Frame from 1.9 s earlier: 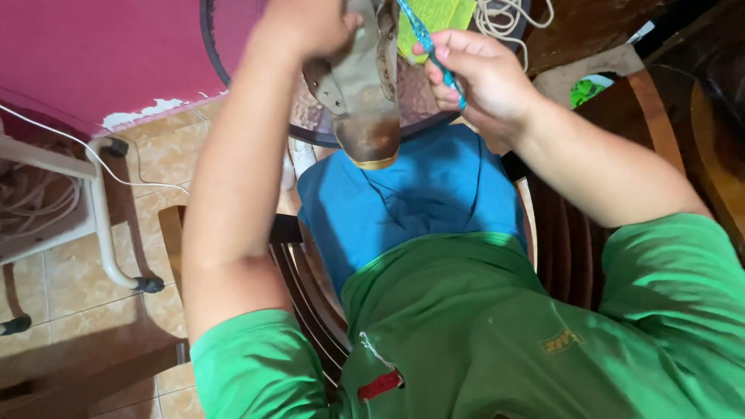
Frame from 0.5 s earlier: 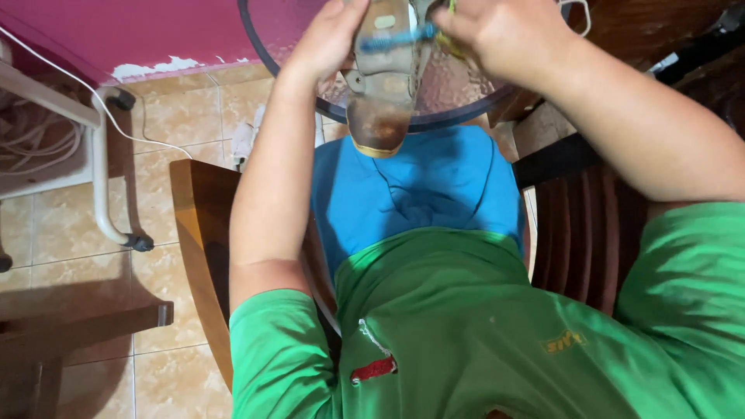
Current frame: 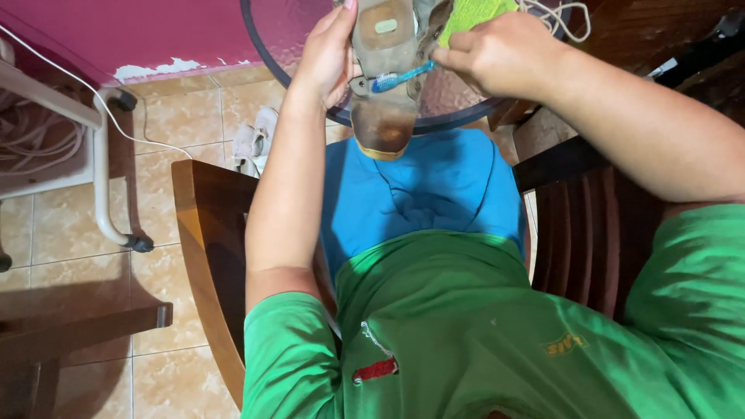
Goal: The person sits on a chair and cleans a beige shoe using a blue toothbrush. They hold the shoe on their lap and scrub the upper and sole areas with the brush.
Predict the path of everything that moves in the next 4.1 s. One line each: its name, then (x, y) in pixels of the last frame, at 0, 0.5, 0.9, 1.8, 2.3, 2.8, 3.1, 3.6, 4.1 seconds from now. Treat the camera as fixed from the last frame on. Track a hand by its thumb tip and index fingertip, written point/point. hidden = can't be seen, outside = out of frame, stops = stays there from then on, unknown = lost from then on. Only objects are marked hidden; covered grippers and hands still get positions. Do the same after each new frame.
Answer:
beige shoe with brown toe: (389, 64) (388, 67) (383, 69) (388, 77) (397, 65) (413, 64) (415, 67) (414, 76) (416, 74)
blue toothbrush: (421, 69) (414, 43) (432, 23) (435, 63) (457, 77) (458, 52) (444, 68) (445, 75) (473, 35)
left hand: (352, 3)/outside (351, 2)/outside outside/(370, 3) (361, 37)/(364, 17) (365, 46)/(367, 25) (374, 48)/(374, 29) (376, 48)/(373, 28) (370, 51)/(373, 29) (365, 55)/(373, 32)
right hand: (463, 54)/(449, 47) (473, 53)/(425, 46) (481, 38)/(449, 20) (477, 73)/(447, 58) (477, 97)/(463, 74) (477, 74)/(464, 51) (481, 84)/(456, 61) (489, 87)/(462, 62) (505, 63)/(485, 38)

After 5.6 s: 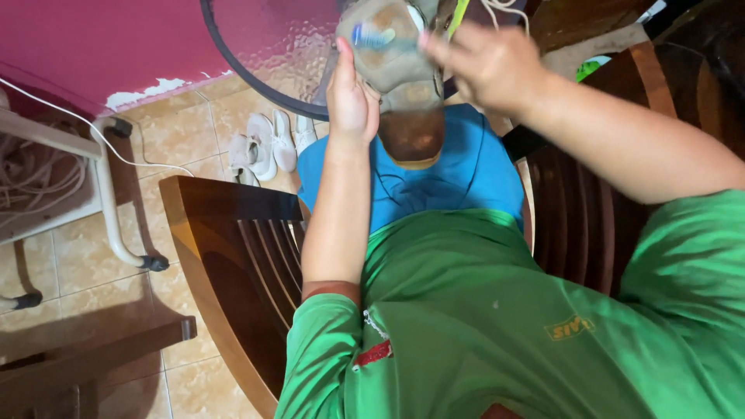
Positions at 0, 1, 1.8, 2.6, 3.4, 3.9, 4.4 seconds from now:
blue toothbrush: (412, 44) (413, 64) (416, 36) (437, 35) (437, 40) (449, 33) (438, 47)
left hand: (339, 46)/(375, 25) (352, 50)/(374, 21) (390, 58)/(385, 30) (382, 53)/(376, 26) (379, 59)/(372, 32) (363, 57)/(352, 28) (362, 61)/(363, 30)
right hand: (454, 63)/(424, 45) (465, 63)/(432, 46) (466, 58)/(429, 34) (477, 63)/(446, 42) (486, 56)/(451, 38) (498, 48)/(462, 28) (483, 55)/(452, 41)

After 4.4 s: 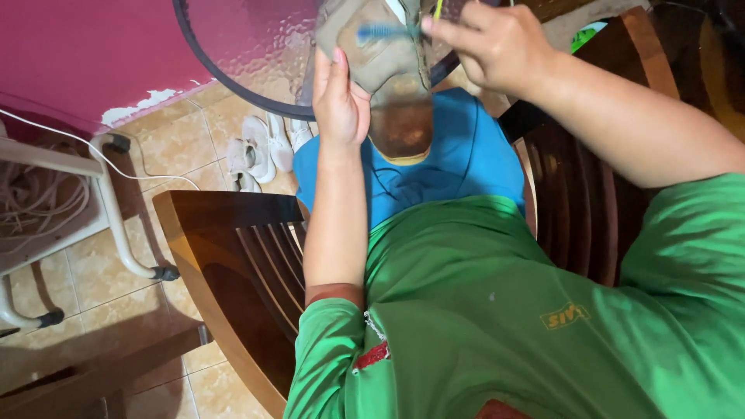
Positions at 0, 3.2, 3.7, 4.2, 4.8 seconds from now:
blue toothbrush: (414, 31) (393, 18) hidden hidden (409, 6)
left hand: (337, 54)/(335, 20) (375, 43)/(356, 1) (372, 45)/(348, 3) (351, 48)/(349, 14) (343, 47)/(337, 17)
right hand: (463, 36)/(428, 24) (457, 32)/(400, 20) (455, 22)/(436, 3) unknown

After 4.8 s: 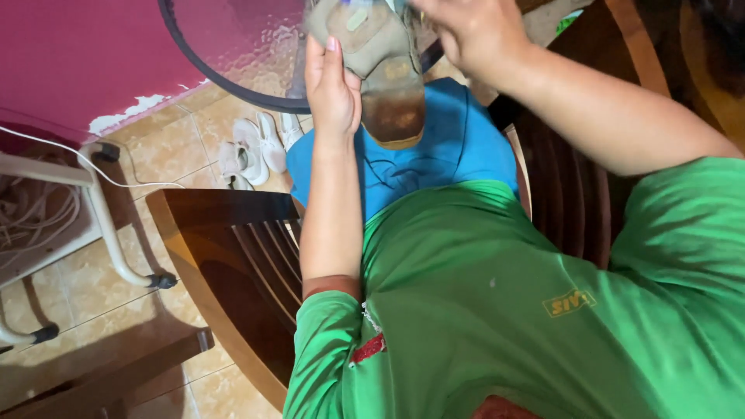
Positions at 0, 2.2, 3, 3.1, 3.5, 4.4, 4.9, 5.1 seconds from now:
beige shoe with brown toe: (380, 51) (385, 66) (381, 67) (383, 65) (381, 61) (389, 60) (385, 53) (385, 48)
blue toothbrush: (396, 3) (407, 59) (405, 106) (408, 97) (419, 74) (420, 108) (425, 102) (440, 71)
left hand: (333, 46)/(327, 17) (353, 7)/outside (348, 15)/(352, 16) (349, 16)/(345, 9) (346, 20)/outside (348, 23)/(329, 0) (347, 24)/(327, 7) (348, 25)/(324, 7)
right hand: (434, 48)/(406, 17) (453, 72)/(414, 49) (468, 126)/(411, 97) (470, 123)/(417, 92) (469, 112)/(431, 67) (469, 127)/(428, 99) (469, 118)/(433, 92) (481, 105)/(446, 68)

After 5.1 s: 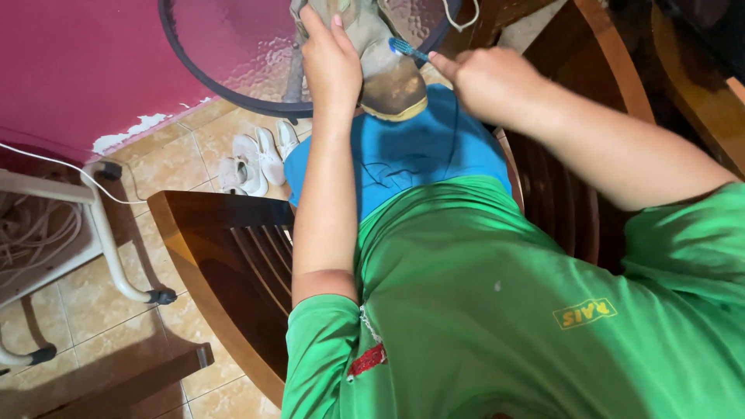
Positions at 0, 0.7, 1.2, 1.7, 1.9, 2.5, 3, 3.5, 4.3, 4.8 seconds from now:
blue toothbrush: (425, 57) (409, 48) (397, 73) (397, 69) (377, 58) (396, 61) (410, 40) (414, 42) (414, 75) (432, 44)
left hand: (334, 17)/(312, 3) (342, 34)/outside (340, 33)/outside (323, 19)/(343, 2) (325, 13)/(347, 4) (334, 19)/(347, 4) (332, 20)/(346, 6) (314, 27)/(338, 4) (333, 34)/(338, 4) (335, 35)/(339, 5)
right hand: (467, 87)/(431, 54) (451, 68)/(413, 46) (436, 85)/(402, 69) (425, 73)/(395, 67) (404, 73)/(401, 69) (433, 77)/(401, 63) (445, 68)/(410, 53) (446, 61)/(420, 45) (450, 81)/(418, 75) (462, 58)/(434, 48)

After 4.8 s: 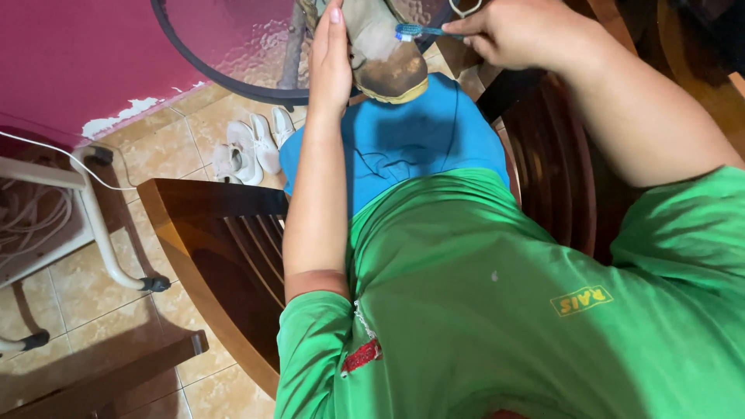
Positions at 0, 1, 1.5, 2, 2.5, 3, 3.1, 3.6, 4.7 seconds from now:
blue toothbrush: (438, 31) (422, 70) (433, 32) (424, 50) (418, 41) (418, 61) (423, 45) (422, 35) (410, 62)
right hand: (468, 47)/(440, 36) (459, 62)/(427, 56) (465, 46)/(437, 38) (453, 55)/(428, 45) (445, 51)/(423, 42) (450, 62)/(424, 55) (452, 50)/(429, 41) (452, 46)/(427, 39) (443, 63)/(417, 57)

